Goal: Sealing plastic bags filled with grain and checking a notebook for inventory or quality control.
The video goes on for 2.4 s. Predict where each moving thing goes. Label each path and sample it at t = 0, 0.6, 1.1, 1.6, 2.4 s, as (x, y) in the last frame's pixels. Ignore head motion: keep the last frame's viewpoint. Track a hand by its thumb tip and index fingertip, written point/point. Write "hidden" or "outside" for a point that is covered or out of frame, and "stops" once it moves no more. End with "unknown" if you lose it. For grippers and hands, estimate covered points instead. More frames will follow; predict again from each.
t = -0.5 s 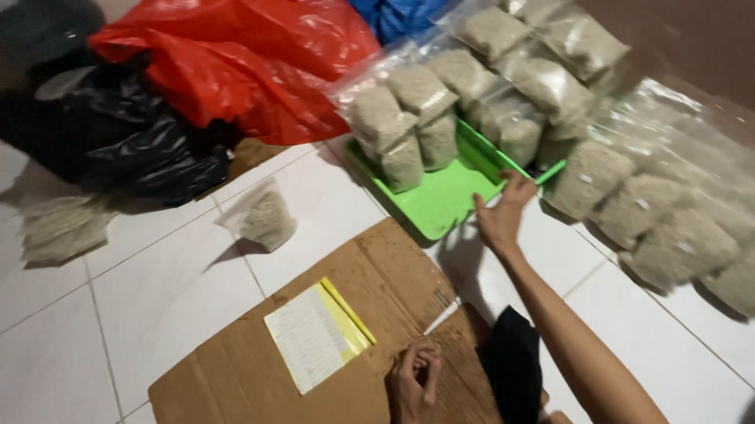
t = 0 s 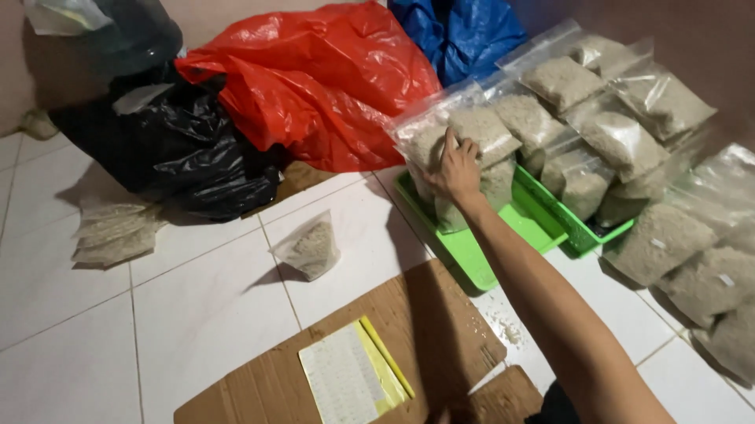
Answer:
clear zip bag of grain: (427, 143) (457, 198) outside outside outside
right hand: (419, 176)/(451, 129) (447, 232)/(502, 204) outside outside outside

